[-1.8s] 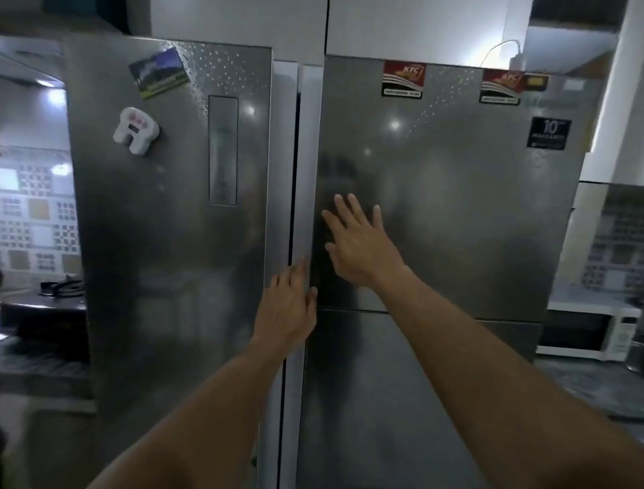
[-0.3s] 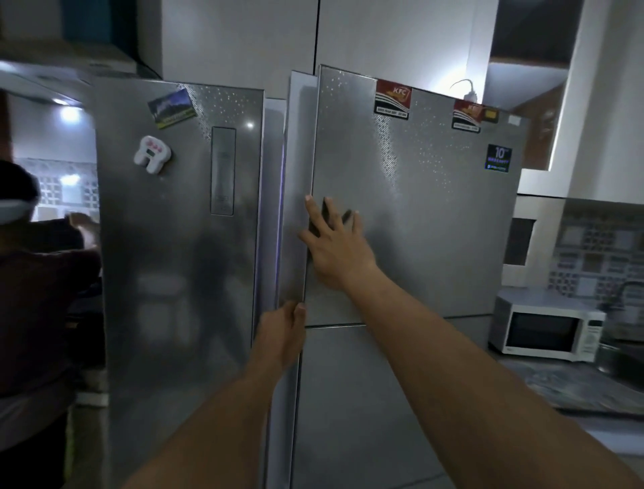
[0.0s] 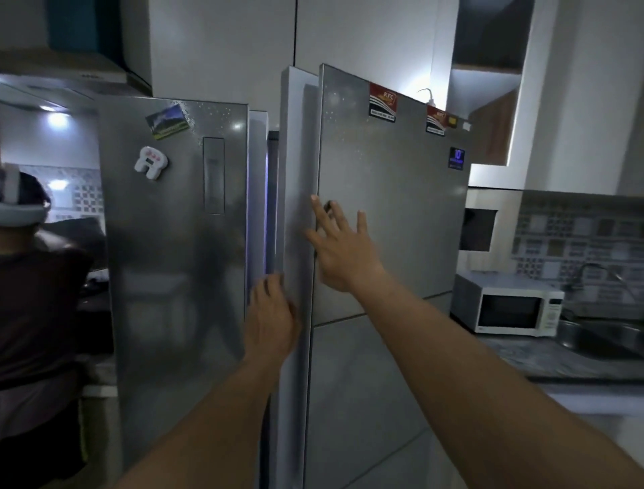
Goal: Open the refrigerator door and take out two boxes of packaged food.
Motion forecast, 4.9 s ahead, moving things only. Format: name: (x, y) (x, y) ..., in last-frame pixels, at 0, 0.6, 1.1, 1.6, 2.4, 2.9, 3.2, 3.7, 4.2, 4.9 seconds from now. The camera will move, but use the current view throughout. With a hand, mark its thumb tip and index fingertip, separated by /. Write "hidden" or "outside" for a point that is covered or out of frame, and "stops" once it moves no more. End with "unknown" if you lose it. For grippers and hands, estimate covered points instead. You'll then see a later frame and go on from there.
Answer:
steel refrigerator door with KFC stickers: (380, 282) (392, 334) (459, 373) (513, 379) (571, 358) (564, 344) (585, 340) stops
left hand: (287, 303)/(281, 275) (349, 338)/(340, 294) (409, 357)/(403, 306) (521, 380)/(513, 335) (603, 348)/(575, 298) (605, 344)/(585, 298) (605, 333)/(587, 290) (629, 328)/(606, 288) (625, 327)/(605, 287) (497, 297)/(481, 262)
right hand: (320, 254)/(306, 226) (413, 285)/(430, 225) (527, 333)/(615, 262) (604, 360)/outside outside outside outside outside outside (546, 296)/(566, 258)

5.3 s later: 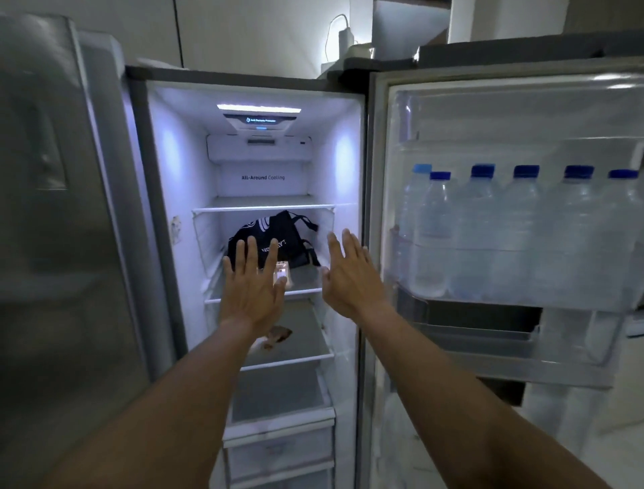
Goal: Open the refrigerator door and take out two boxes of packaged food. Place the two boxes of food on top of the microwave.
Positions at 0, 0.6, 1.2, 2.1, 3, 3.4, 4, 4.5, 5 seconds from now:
clear packaged sandwich box: (246, 275) (246, 275) (246, 275) (245, 271) (246, 255) (257, 262) (306, 268) (395, 307) (627, 334)
clear packaged sandwich box: (282, 273) (282, 273) (282, 273) (278, 268) (285, 258) (307, 269) (368, 281) (516, 347) outside
left hand: (281, 273)/(270, 239) (250, 263)/(243, 241) (257, 265)/(248, 249) (260, 282)/(247, 261) (256, 274)/(245, 244) (268, 288)/(257, 252) (312, 302)/(305, 250) (412, 362)/(406, 284) outside/(629, 309)
right hand: (325, 265)/(333, 228) (277, 259)/(287, 240) (272, 266)/(279, 253) (267, 282)/(280, 260) (274, 272)/(289, 247) (290, 289)/(312, 255) (336, 307)/(377, 253) (460, 386)/(542, 319) outside

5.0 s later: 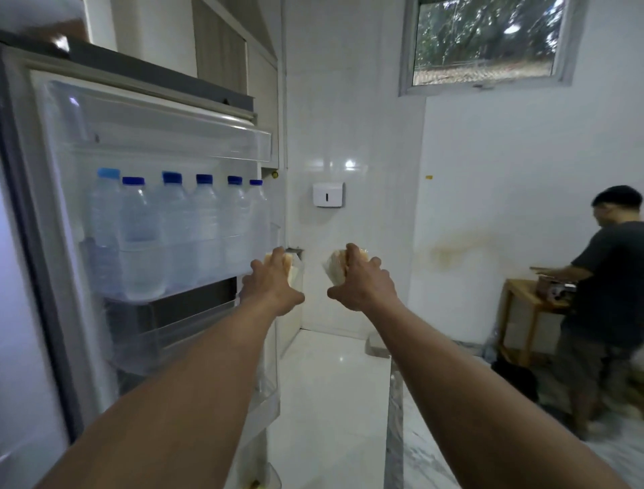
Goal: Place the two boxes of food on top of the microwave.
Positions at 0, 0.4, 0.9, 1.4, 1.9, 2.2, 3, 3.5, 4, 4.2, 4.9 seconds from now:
clear packaged sandwich box: (286, 267) (315, 251) (323, 240) (328, 228) (301, 222) (276, 221) (215, 224) (176, 226) (145, 232) (138, 237) (135, 240)
clear packaged sandwich box: (340, 266) (359, 254) (363, 240) (359, 227) (327, 223) (300, 220) (228, 223) (192, 225) (163, 232) (156, 236) (149, 239)
left hand: (302, 299)/(283, 254) (327, 276)/(314, 241) (334, 258)/(325, 233) (336, 242)/(326, 222) (310, 233)/(298, 218) (284, 231)/(272, 216) (224, 232)/(208, 217) (185, 233)/(169, 219) (156, 238)/(138, 227) (151, 242)/(134, 232) (144, 244)/(127, 233)
right hand: (330, 293)/(350, 250) (351, 271)/(366, 242) (357, 254)/(368, 232) (355, 237)/(363, 219) (327, 230)/(330, 215) (300, 228)/(302, 212) (232, 228)/(230, 215) (195, 229)/(194, 218) (165, 236)/(164, 224) (159, 240)/(157, 229) (153, 240)/(151, 229)

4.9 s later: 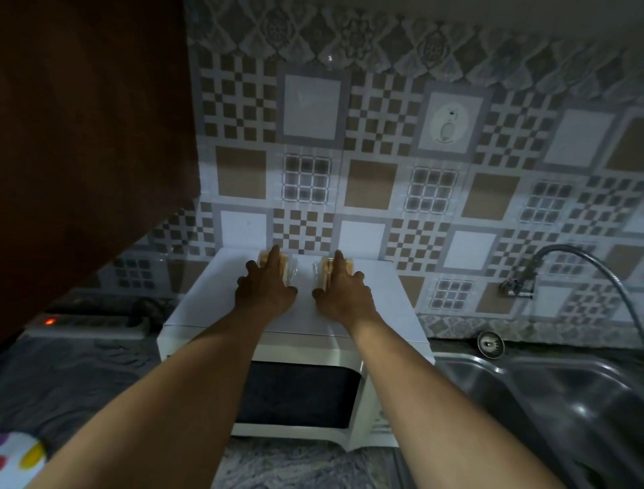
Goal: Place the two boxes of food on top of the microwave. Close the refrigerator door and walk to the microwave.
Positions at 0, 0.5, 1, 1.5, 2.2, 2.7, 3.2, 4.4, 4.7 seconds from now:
left hand: (295, 288)/(276, 244) (279, 250)/(262, 216) (187, 211)/(165, 154) unknown
right hand: (316, 291)/(342, 251) (319, 257)/(347, 226) (283, 209)/(307, 166) unknown

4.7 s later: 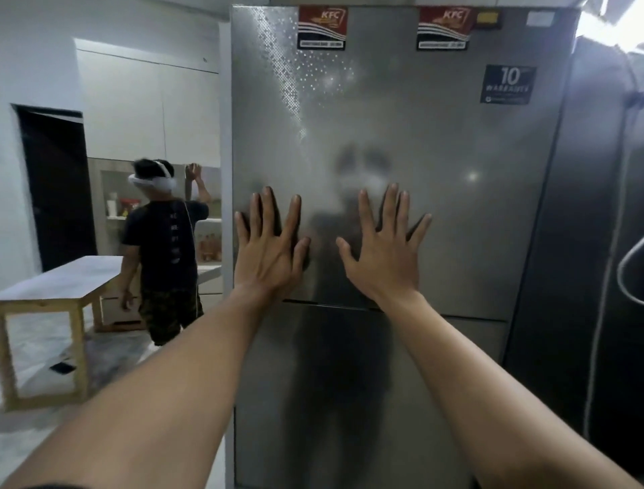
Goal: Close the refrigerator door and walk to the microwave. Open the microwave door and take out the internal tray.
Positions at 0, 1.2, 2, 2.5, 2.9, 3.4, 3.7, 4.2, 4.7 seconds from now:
steel refrigerator door with KFC stickers: (382, 292) (352, 254) (374, 247) (371, 247) (602, 326) (602, 326) (602, 326) hidden hidden
left hand: (305, 236)/(291, 195) (337, 219)/(332, 191) (378, 226)/(379, 200) (382, 235)/(385, 202) (397, 242)/(409, 210) (475, 308)/(509, 264) outside unknown
right hand: (342, 239)/(368, 192) (363, 222)/(379, 189) (395, 234)/(407, 198) (394, 240)/(412, 206) (406, 257)/(434, 221) (498, 364)/(593, 327) unknown

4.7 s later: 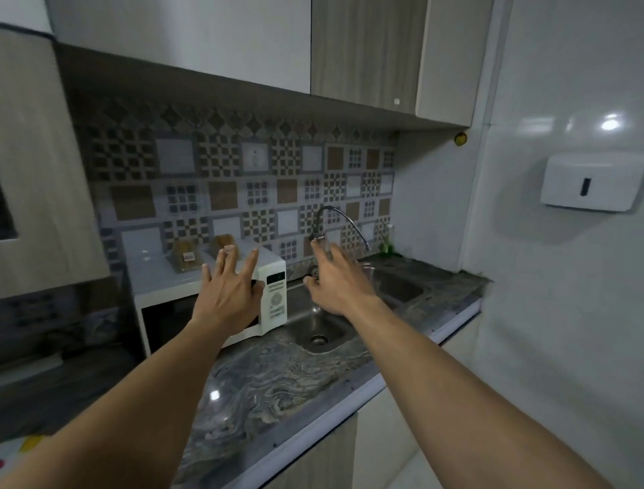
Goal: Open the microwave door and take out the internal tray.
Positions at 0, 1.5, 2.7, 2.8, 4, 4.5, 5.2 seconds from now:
white microwave door with dark window: (181, 321) (208, 310) (211, 308) (212, 308) (220, 312) (228, 317) (198, 374)
left hand: (261, 278)/(253, 245) (264, 286)/(264, 292) (261, 286)/(267, 292) (261, 286)/(267, 291) (244, 272)/(239, 270) (244, 270)/(239, 283) (207, 291)/(180, 303)
right hand: (306, 275)/(317, 237) (271, 265)/(266, 257) (273, 266)/(264, 259) (273, 265)/(264, 259) (271, 263)/(261, 264) (257, 268)/(255, 268) (232, 282)/(228, 265)

